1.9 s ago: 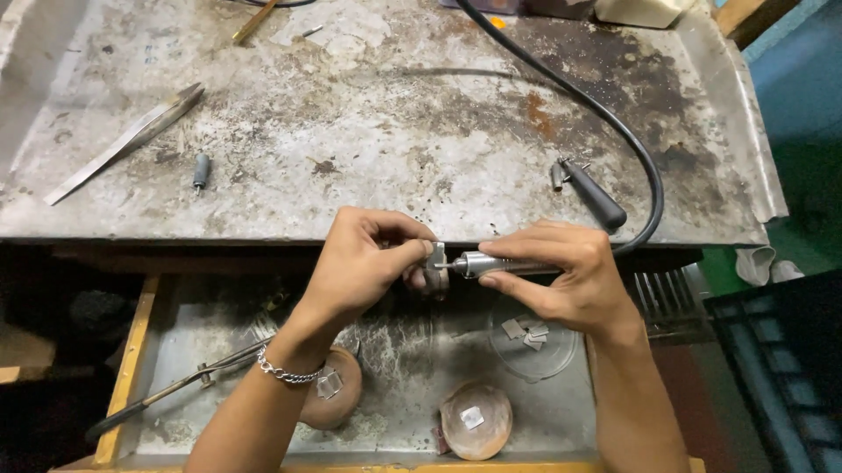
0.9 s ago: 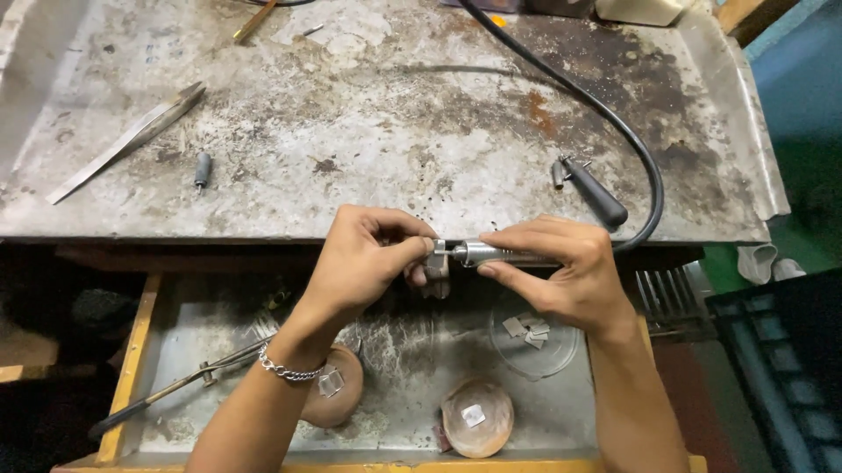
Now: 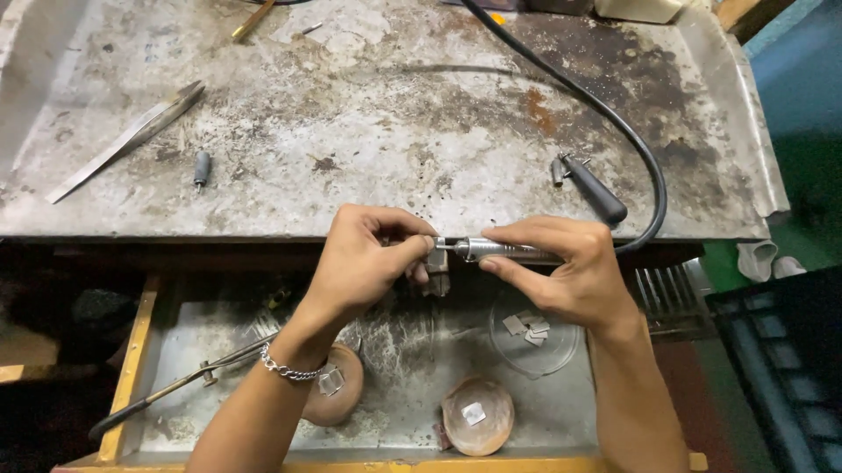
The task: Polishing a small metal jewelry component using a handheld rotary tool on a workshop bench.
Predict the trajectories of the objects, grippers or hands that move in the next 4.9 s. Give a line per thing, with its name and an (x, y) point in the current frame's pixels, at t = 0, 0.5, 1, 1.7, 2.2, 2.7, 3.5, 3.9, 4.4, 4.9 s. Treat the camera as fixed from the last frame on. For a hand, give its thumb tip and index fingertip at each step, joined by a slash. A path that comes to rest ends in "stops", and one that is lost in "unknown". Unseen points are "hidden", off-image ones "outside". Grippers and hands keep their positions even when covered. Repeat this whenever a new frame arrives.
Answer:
silver rotary tool handpiece: (505, 251) (502, 258) (505, 258) (504, 248) (503, 247) (518, 240) (490, 249) stops
small flat metal jewelry piece: (439, 244) (437, 246) (437, 245) (435, 243) (435, 245) (409, 254) (428, 247) stops
left hand: (425, 245)/(440, 238) (425, 244)/(439, 235) (424, 243)/(440, 234) (423, 245)/(441, 235) (425, 248)/(442, 238) (398, 251)/(416, 247) (428, 259)/(434, 239) (425, 259)/(435, 241) (426, 259)/(434, 241) (427, 252)/(435, 239)
right hand: (483, 261)/(484, 238) (482, 272)/(478, 248) (485, 269)/(482, 247) (482, 258)/(483, 235) (482, 256)/(481, 234) (494, 247)/(497, 222) (469, 259)/(466, 239) (471, 252)/(468, 233) stops

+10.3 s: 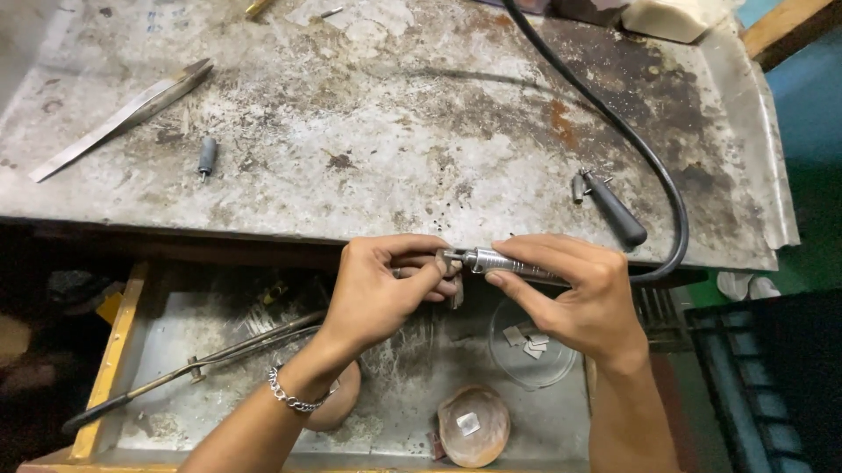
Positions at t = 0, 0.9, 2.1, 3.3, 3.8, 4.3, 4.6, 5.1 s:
silver rotary tool handpiece: (512, 265) (511, 264) (529, 263) (511, 262) stops
right hand: (492, 271)/(493, 254) (493, 266)/(495, 251) (508, 268)/(510, 248) (491, 264)/(491, 248) stops

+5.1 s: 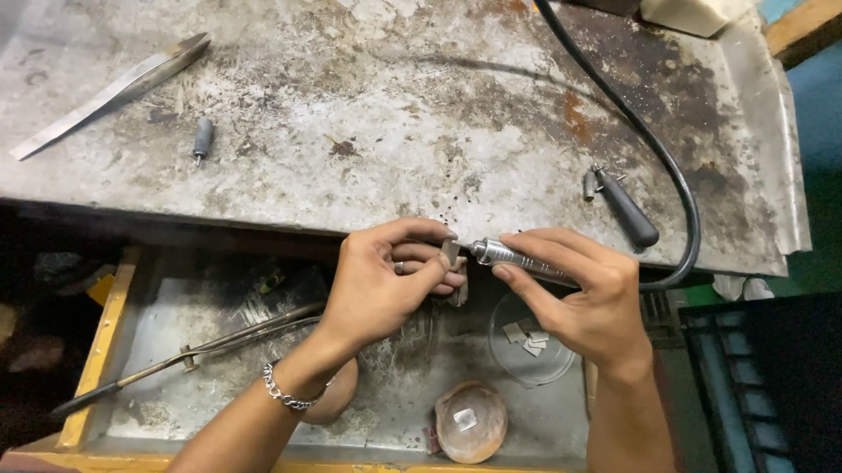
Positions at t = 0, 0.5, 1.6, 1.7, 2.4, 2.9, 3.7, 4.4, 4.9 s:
silver rotary tool handpiece: (520, 260) (518, 264) (538, 257) (538, 259) (523, 265) (523, 265) (520, 271) (524, 264) (547, 262)
right hand: (496, 259)/(500, 243) (499, 264)/(500, 249) (515, 259)/(523, 238) (513, 261)/(523, 238) (502, 268)/(504, 249) (503, 268)/(507, 250) (497, 274)/(500, 254) (503, 266)/(505, 246) (527, 265)/(533, 243)

